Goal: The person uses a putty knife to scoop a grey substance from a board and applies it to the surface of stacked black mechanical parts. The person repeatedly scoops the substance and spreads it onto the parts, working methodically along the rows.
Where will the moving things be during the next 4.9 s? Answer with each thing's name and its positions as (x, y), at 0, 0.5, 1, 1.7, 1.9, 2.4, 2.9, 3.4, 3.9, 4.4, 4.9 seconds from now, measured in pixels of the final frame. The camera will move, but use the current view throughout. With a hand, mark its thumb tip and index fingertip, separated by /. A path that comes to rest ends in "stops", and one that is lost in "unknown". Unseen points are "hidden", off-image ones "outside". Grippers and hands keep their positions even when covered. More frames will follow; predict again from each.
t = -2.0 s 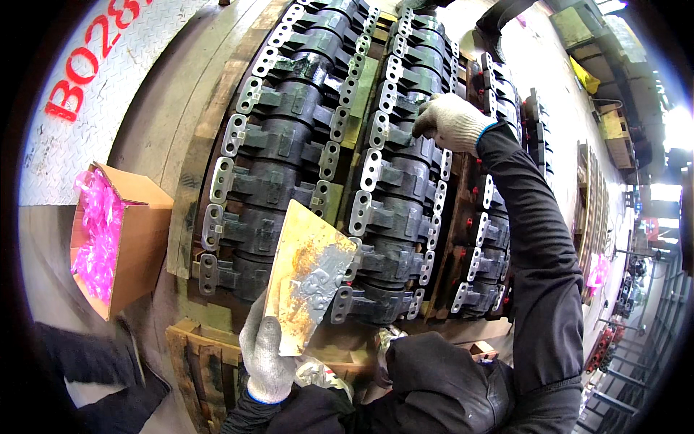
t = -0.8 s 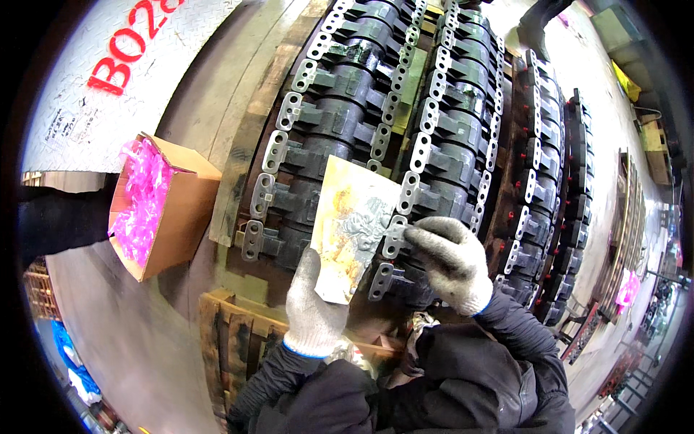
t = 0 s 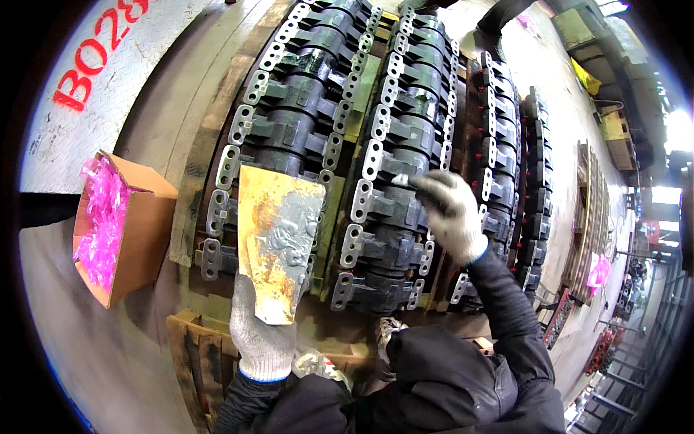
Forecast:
small metal putty knife: (402, 180) (424, 134) (416, 131) (416, 132) (421, 130) (419, 131) (418, 133) (416, 130) (421, 133) stops
right hand: (427, 199)/(418, 181) (442, 144)/(432, 135) (440, 134)/(421, 128) (440, 131)/(422, 129) (444, 126)/(427, 126) (442, 130)/(425, 129) (444, 135)/(425, 131) (442, 132)/(423, 129) (444, 141)/(428, 134) stops

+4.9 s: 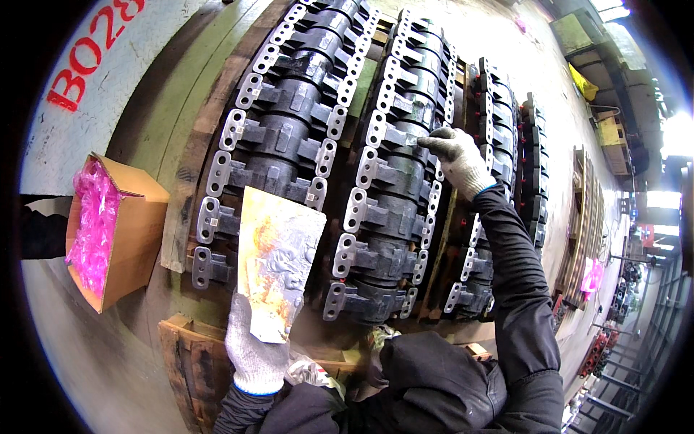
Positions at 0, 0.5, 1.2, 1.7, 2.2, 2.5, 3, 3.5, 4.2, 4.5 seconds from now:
stained board with grey putty: (278, 260) (276, 261) (276, 262) (275, 263) (272, 266) (277, 266) (261, 254) (243, 249) (248, 253) (249, 254)
small metal putty knife: (414, 141) (411, 139) (410, 137) (410, 139) (417, 136) (410, 136) (372, 156) (301, 262) (290, 272) (294, 266)
left hand: (233, 296)/(253, 269) (232, 297)/(250, 270) (230, 298)/(248, 270) (228, 299)/(247, 271) (226, 303)/(246, 273) (231, 302)/(250, 272) (221, 292)/(241, 257) (212, 295)/(224, 253) (221, 300)/(231, 258) (226, 303)/(234, 261)
right hand: (439, 152)/(422, 142) (438, 149)/(419, 140) (435, 139)/(417, 137) (441, 145)/(419, 140) (445, 145)/(424, 137) (436, 145)/(418, 137) (409, 163)/(386, 154) (342, 277)/(318, 263) (335, 290)/(307, 273) (339, 281)/(310, 267)

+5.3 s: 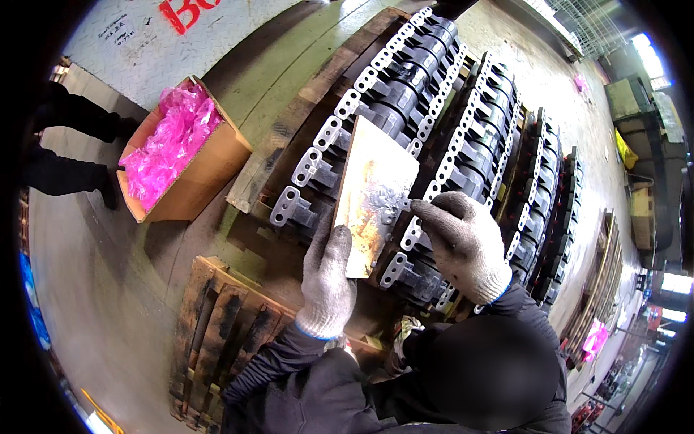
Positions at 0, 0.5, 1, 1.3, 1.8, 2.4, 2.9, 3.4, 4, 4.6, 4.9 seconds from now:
stained board with grey putty: (373, 194) (376, 194) (359, 204) (356, 204) stops
small metal putty knife: (407, 205) (419, 205) (493, 158) (485, 156) (482, 157) (481, 157) (480, 156) (482, 159) (483, 158) (482, 156) (478, 155)
left hand: (336, 225)/(346, 202) (341, 225)/(350, 202) (320, 235)/(329, 210) (318, 235)/(327, 213) stops
right hand: (435, 227)/(420, 205) (445, 224)/(435, 207) (505, 171)/(496, 161) (499, 167)/(489, 158) (495, 167)/(486, 159) (495, 167)/(486, 159) (496, 163)/(486, 156) (497, 169)/(487, 161) (497, 167)/(488, 159) (497, 161)/(488, 157) (495, 162)/(483, 156)

